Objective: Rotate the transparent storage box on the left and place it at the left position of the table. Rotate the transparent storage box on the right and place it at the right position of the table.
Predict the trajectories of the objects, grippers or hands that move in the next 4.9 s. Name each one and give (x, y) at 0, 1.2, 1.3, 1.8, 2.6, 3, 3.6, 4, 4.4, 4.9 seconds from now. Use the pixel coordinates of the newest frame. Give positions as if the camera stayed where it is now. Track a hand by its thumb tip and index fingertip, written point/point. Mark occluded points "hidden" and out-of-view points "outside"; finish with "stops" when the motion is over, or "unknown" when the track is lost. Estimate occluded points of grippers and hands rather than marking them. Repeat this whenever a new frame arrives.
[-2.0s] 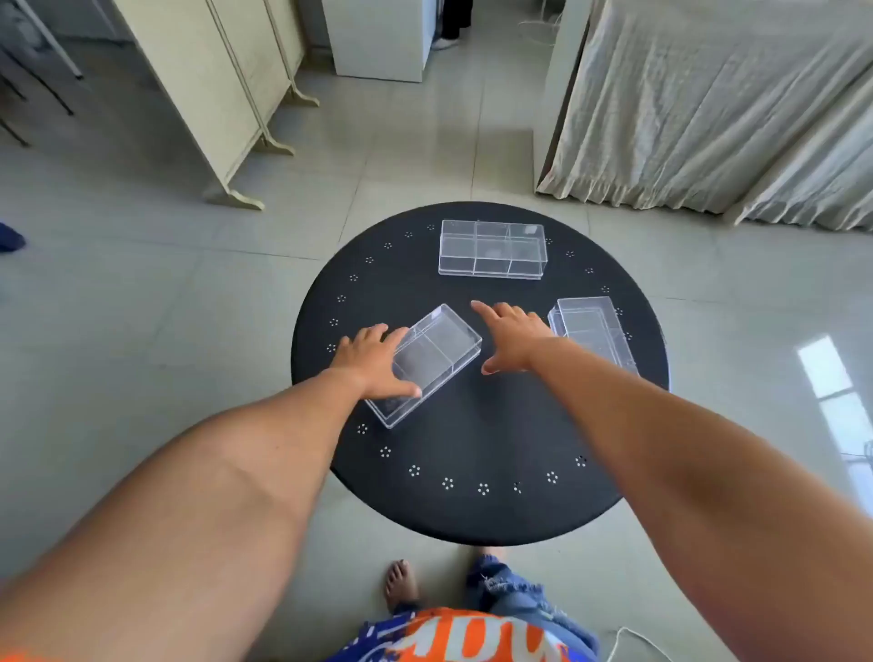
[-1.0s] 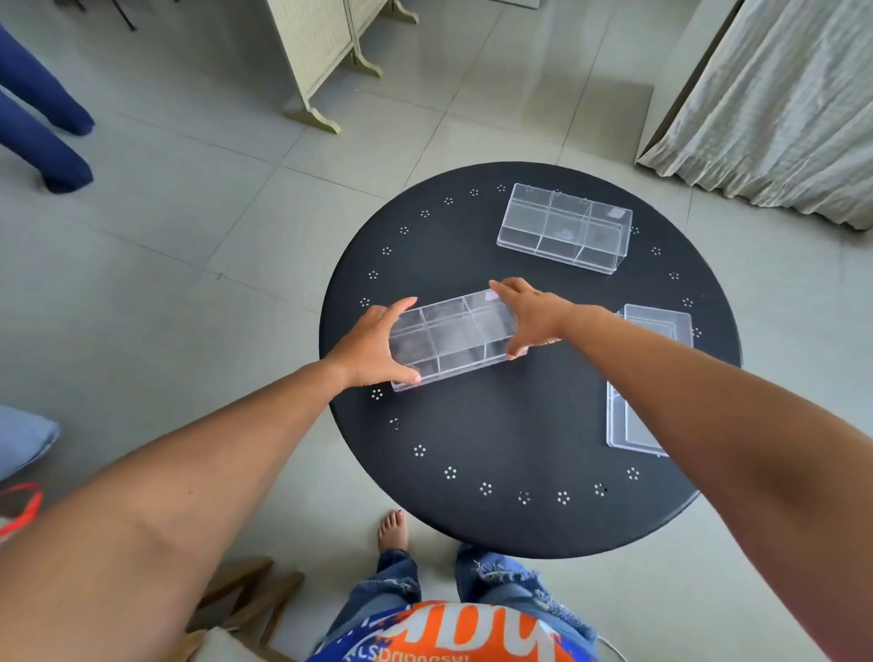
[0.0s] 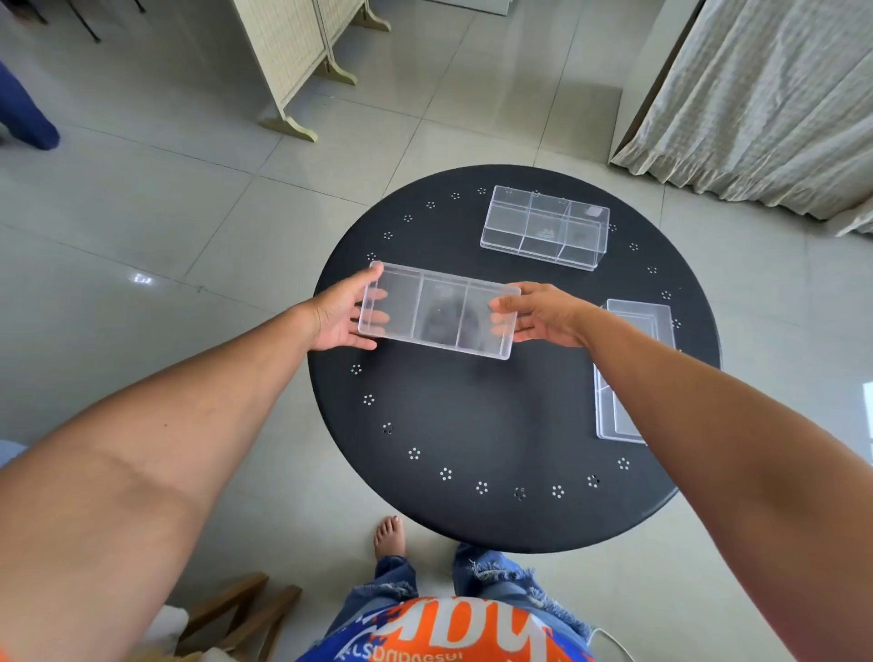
clear plastic storage box: (636, 358) (636, 358) (636, 358) (636, 358) (636, 358) (636, 358) (658, 366) (675, 329) (664, 343) (646, 349)
left hand: (384, 267)/(391, 301) (387, 305)/(375, 315) (388, 307)/(379, 313) (388, 303)/(369, 286) (564, 313)/(569, 302) (633, 337)/(608, 289) (657, 299)/(636, 299) (619, 299)/(653, 256) (628, 313)/(625, 296) (618, 325)/(581, 317)
right hand: (490, 311)/(493, 302) (487, 314)/(485, 318) (488, 317)/(484, 319) (489, 319)/(490, 327) (644, 377)/(660, 366) (600, 426)/(711, 415) (639, 416)/(700, 400) (754, 377)/(723, 375) (788, 365)/(717, 378) (718, 382)/(705, 396)

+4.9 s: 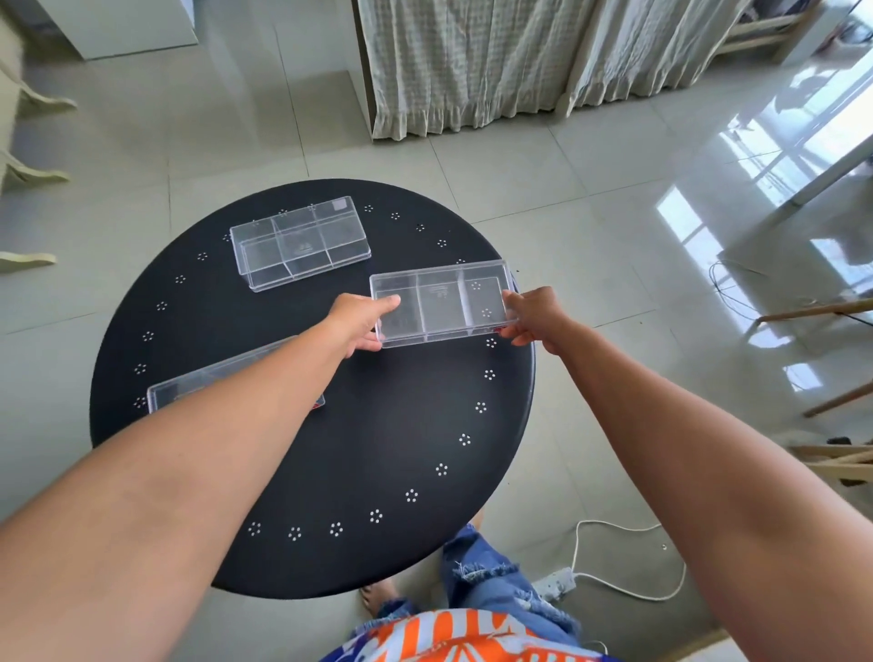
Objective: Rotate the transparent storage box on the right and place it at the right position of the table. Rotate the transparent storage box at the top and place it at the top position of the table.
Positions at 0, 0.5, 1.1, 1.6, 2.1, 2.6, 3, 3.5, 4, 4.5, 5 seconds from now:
clear plastic storage box: (300, 243) (300, 243) (300, 243) (300, 243) (300, 243) (300, 243) (299, 240) (277, 218) (282, 229) (292, 236) (295, 242)
left hand: (402, 299)/(378, 306) (400, 320)/(378, 322) (381, 315)/(365, 307) (274, 307)/(284, 306) (245, 300)/(226, 271) (278, 284)/(219, 212) (273, 283)/(234, 221) (225, 205)/(234, 225) (207, 197)/(239, 248) (245, 238)/(240, 260) (250, 244)/(238, 262)
right hand: (505, 297)/(506, 312) (503, 313)/(498, 321) (512, 306)/(514, 314) (445, 307)/(433, 314) (357, 281)/(375, 236) (353, 263)/(342, 182) (352, 254)/(331, 196) (317, 204)/(322, 210) (333, 222)/(333, 212) (334, 210)/(348, 232) (345, 219)/(349, 235)

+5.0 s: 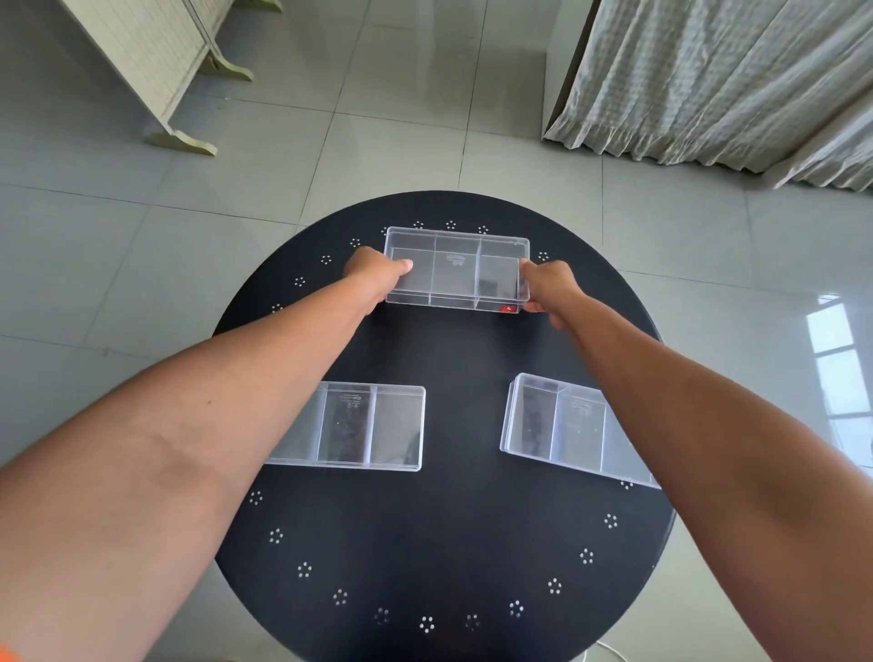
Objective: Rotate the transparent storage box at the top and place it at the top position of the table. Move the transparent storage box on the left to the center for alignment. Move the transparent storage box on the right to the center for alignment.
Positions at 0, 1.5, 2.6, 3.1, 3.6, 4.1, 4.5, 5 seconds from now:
clear plastic storage box: (341, 426) (335, 434) (272, 478) (269, 472) stops
clear plastic storage box: (587, 430) (587, 430) (587, 430) (587, 430) (587, 430) (587, 432) (556, 410) (382, 361)
left hand: (412, 259)/(389, 266) (271, 424)/(276, 411) (205, 453)/(220, 441) (196, 440)/(185, 403) (418, 407)/(433, 384) (534, 442)/(532, 420) (501, 418)/(497, 388) (319, 354)/(299, 326)
right hand: (520, 266)/(514, 282) (412, 435)/(403, 429) (345, 485)/(340, 480) (374, 462)/(397, 433) (603, 454)/(589, 420) (663, 476)/(679, 455) (628, 456)/(613, 435) (452, 403)/(442, 402)

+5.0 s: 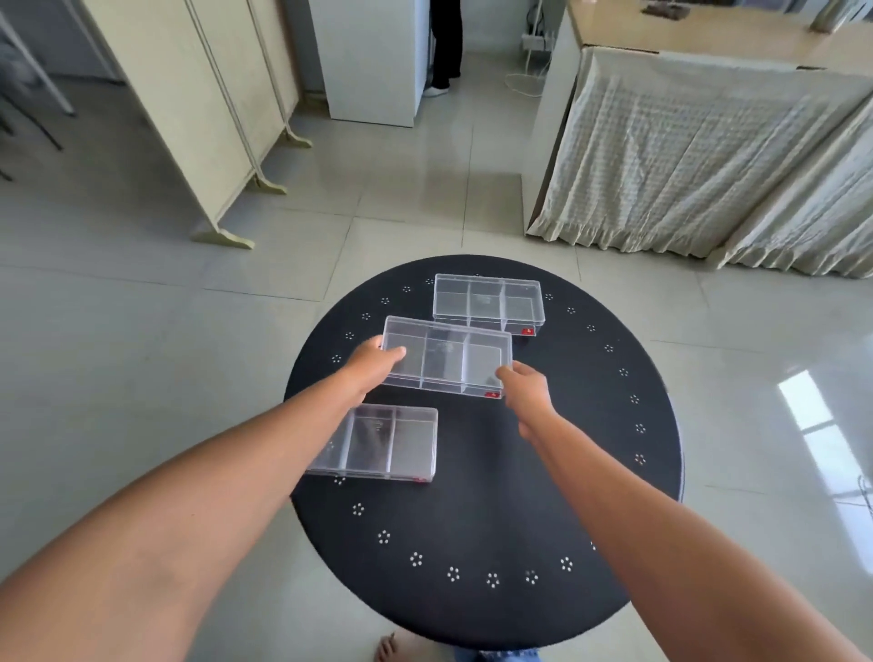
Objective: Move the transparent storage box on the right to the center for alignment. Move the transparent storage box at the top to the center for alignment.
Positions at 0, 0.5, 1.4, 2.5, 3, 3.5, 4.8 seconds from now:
clear plastic storage box: (445, 358) (377, 362) (372, 373) stops
clear plastic storage box: (488, 303) (488, 303) (488, 303) (488, 303) (488, 303) (488, 303) (445, 293)
left hand: (404, 346)/(381, 334) (330, 354)/(313, 351) (284, 357)/(320, 381) (294, 353)/(318, 367) (297, 354)/(323, 369) (316, 331)/(320, 323) (396, 249)/(392, 276)
right hand: (503, 378)/(496, 377) (432, 374)/(426, 375) (441, 367)/(425, 386) (439, 373)/(415, 393) (438, 373)/(417, 393) (484, 362)/(489, 371) (495, 291)/(479, 305)

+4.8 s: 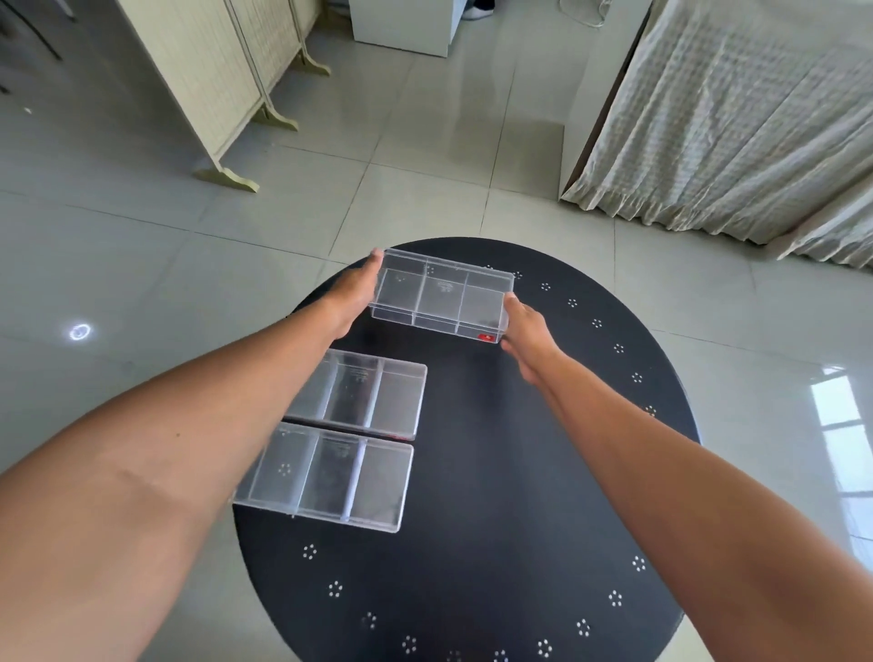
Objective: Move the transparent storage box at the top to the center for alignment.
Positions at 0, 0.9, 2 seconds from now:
clear plastic storage box: (442, 295) (362, 317) (358, 326)
left hand: (380, 240)/(379, 266) (273, 276)/(291, 298) (273, 291)/(291, 315)
right hand: (504, 300)/(483, 312) (433, 308)/(424, 323) (431, 314)/(405, 330)

